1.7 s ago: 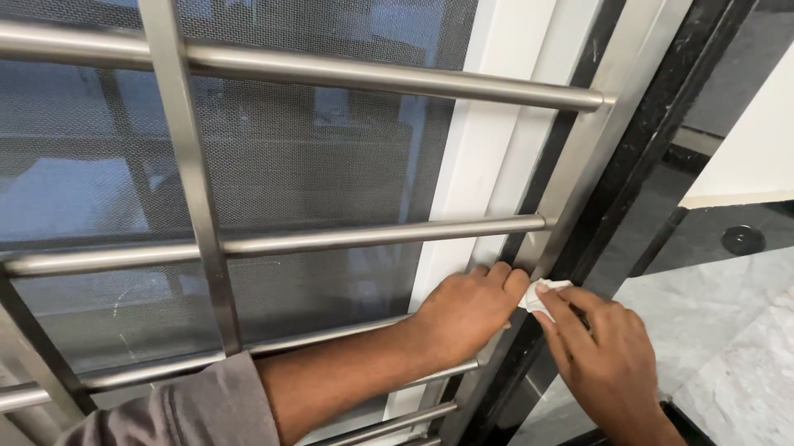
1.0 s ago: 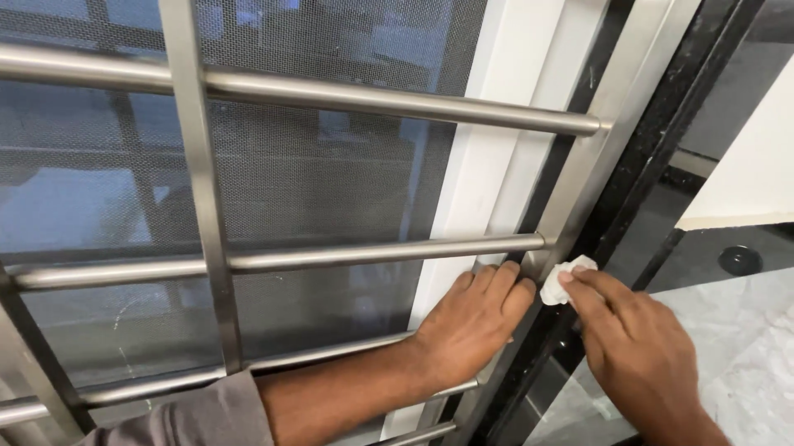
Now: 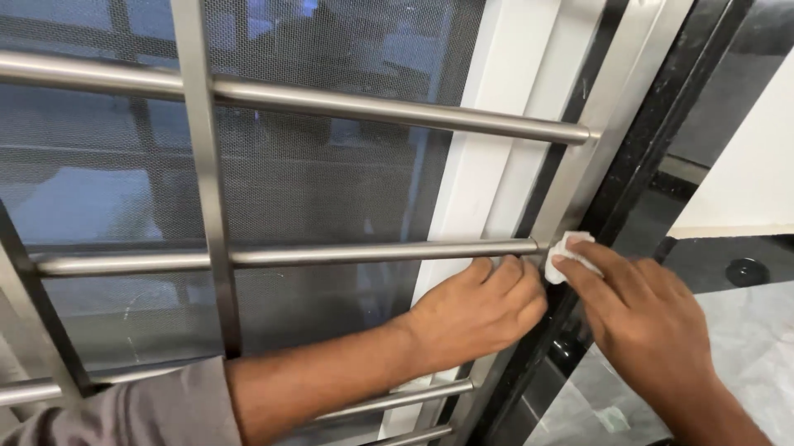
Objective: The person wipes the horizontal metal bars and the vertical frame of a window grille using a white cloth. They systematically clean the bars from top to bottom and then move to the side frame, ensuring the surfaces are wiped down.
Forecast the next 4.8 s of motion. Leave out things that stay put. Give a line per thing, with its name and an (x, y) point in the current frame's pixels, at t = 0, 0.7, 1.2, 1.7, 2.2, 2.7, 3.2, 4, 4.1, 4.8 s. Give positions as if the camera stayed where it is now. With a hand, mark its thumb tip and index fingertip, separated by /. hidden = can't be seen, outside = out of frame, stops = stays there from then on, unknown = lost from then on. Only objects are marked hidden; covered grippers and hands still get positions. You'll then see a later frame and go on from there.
crumpled white cloth: (568, 256) (568, 254) (588, 224) (596, 219) (599, 228) (600, 207) (609, 186) (624, 164) (631, 158) (641, 132)
left hand: (513, 313)/(524, 285) (531, 282)/(569, 181) (539, 282)/(578, 185) (540, 285)/(590, 185) (544, 294)/(593, 184) (530, 269)/(592, 136) (531, 269)/(590, 144) (530, 266)/(584, 150) (533, 263)/(587, 149) (547, 235)/(606, 106)
right hand: (587, 288)/(563, 259) (580, 304)/(562, 263) (597, 266)/(579, 236) (606, 268)/(578, 232) (616, 273)/(588, 234) (608, 248)/(590, 215) (610, 234)/(594, 197) (632, 195)/(618, 171) (629, 197)/(624, 167) (643, 158)/(635, 122)

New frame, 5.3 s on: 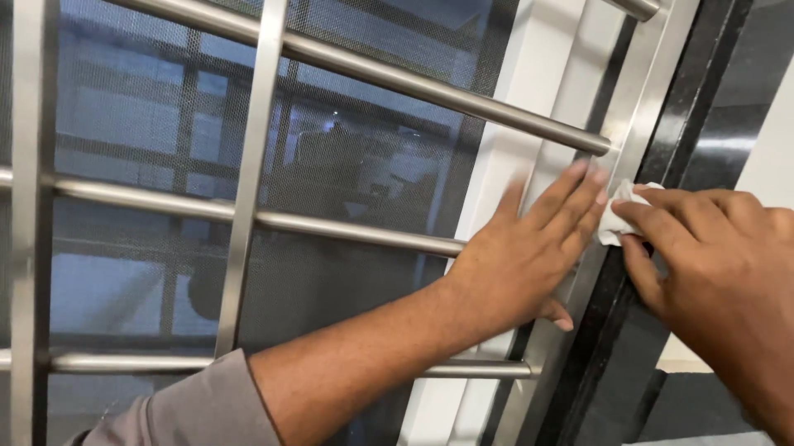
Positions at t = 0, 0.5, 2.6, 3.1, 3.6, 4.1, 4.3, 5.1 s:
crumpled white cloth: (625, 213) (636, 194) (669, 113) (703, 84) (724, 67) (726, 79) (757, 83) (709, 104)
left hand: (561, 328)/(601, 193) (581, 289)/(612, 157) (581, 278)/(612, 144) (578, 277)/(606, 146) (579, 271)/(601, 146) (579, 264)/(600, 147) (582, 267)/(604, 151) (586, 282)/(605, 190)
right hand: (628, 237)/(627, 209) (641, 220)/(644, 189) (673, 118)/(660, 94) unknown

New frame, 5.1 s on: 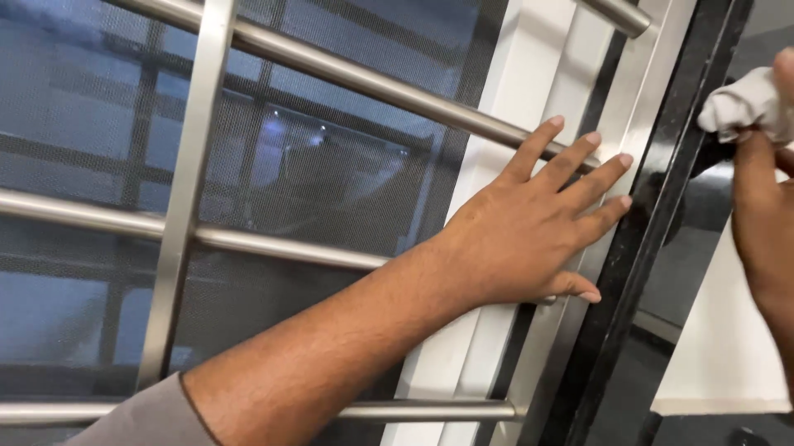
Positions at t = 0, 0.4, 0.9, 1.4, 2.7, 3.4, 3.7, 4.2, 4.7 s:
crumpled white cloth: (744, 107) (726, 101) (746, 96) outside outside outside outside (784, 203) (754, 227)
left hand: (595, 306)/(621, 200) (600, 286)/(613, 185) (627, 248)/(637, 146) (662, 240)/(684, 101) (696, 249)/(715, 92) (675, 338)/(731, 155) (678, 330)/(739, 150) (701, 323)/(770, 139) (678, 327)/(721, 157)
right hand: (748, 129)/(764, 79) (718, 155)/(726, 118) (739, 137)/(734, 95) (787, 129)/(793, 82) (785, 164)/outside (772, 183)/(785, 145) (774, 206)/(791, 163) (759, 245)/(771, 197) (736, 266)/(746, 230)

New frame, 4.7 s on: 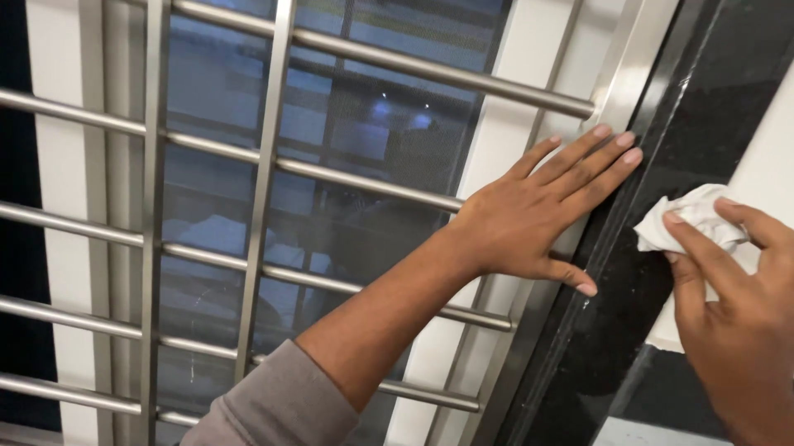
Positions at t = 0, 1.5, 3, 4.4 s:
crumpled white cloth: (689, 221) (646, 300) (638, 332) (637, 359)
left hand: (593, 306)/(633, 159) (601, 302)/(642, 162) (592, 332)/(656, 164) (590, 414)/(618, 287)
right hand: (677, 258)/(676, 223) (618, 343)/(625, 301) (622, 376)/(609, 334) (633, 390)/(629, 353)

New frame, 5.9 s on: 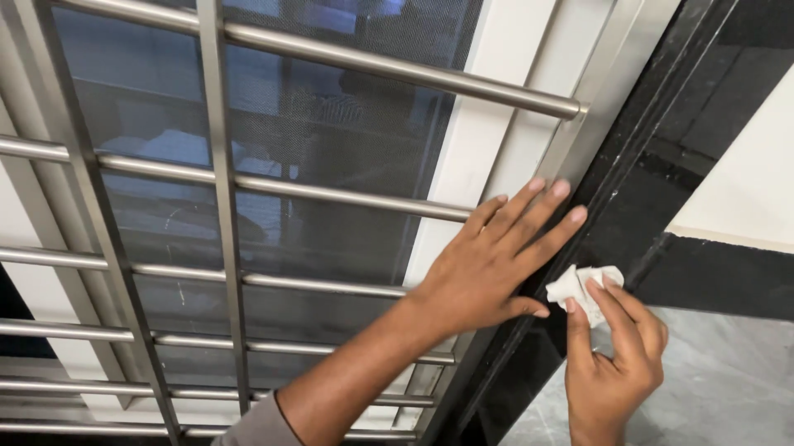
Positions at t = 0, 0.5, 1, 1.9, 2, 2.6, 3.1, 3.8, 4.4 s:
crumpled white cloth: (584, 291) (587, 308) (577, 322) (567, 336) (575, 337) (580, 334) (581, 344) (567, 360) (555, 373)
left hand: (542, 325)/(577, 213) (554, 328)/(555, 241) (546, 334)/(543, 260) (548, 346)/(519, 253) (550, 346)/(522, 253) (566, 356)/(540, 264) (564, 362)/(541, 270) (529, 374)/(522, 276) (528, 377)/(524, 276)
right hand: (570, 304)/(588, 289) (572, 317)/(591, 306) (563, 329)/(581, 318) (554, 337)/(575, 320) (561, 338)/(582, 323) (563, 339)/(583, 320) (568, 347)/(582, 339) (557, 362)/(575, 355) (546, 375)/(563, 367)

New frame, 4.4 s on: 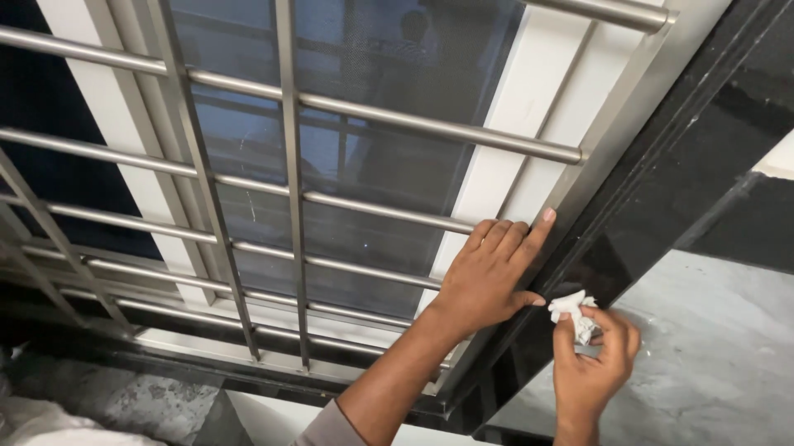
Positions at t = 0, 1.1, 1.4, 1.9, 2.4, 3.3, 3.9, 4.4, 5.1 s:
crumpled white cloth: (574, 315) (577, 332) (564, 344) (558, 352) (554, 352) (539, 363) (543, 371) (528, 381) (525, 388)
left hand: (541, 312)/(546, 211) (547, 320)/(552, 258) (539, 377)/(543, 316) (525, 363)/(530, 316) (530, 369)/(518, 315) (521, 373)/(503, 313) (513, 375)/(496, 317) (503, 378)/(498, 324) (503, 383)/(494, 324)
right hand: (565, 316)/(583, 309) (567, 337)/(584, 328) (555, 351)/(572, 343) (552, 357)/(568, 350) (545, 360)/(563, 352) (531, 371)/(547, 363) (539, 377)/(551, 369) (526, 390)/(538, 383) (522, 396)/(534, 388)

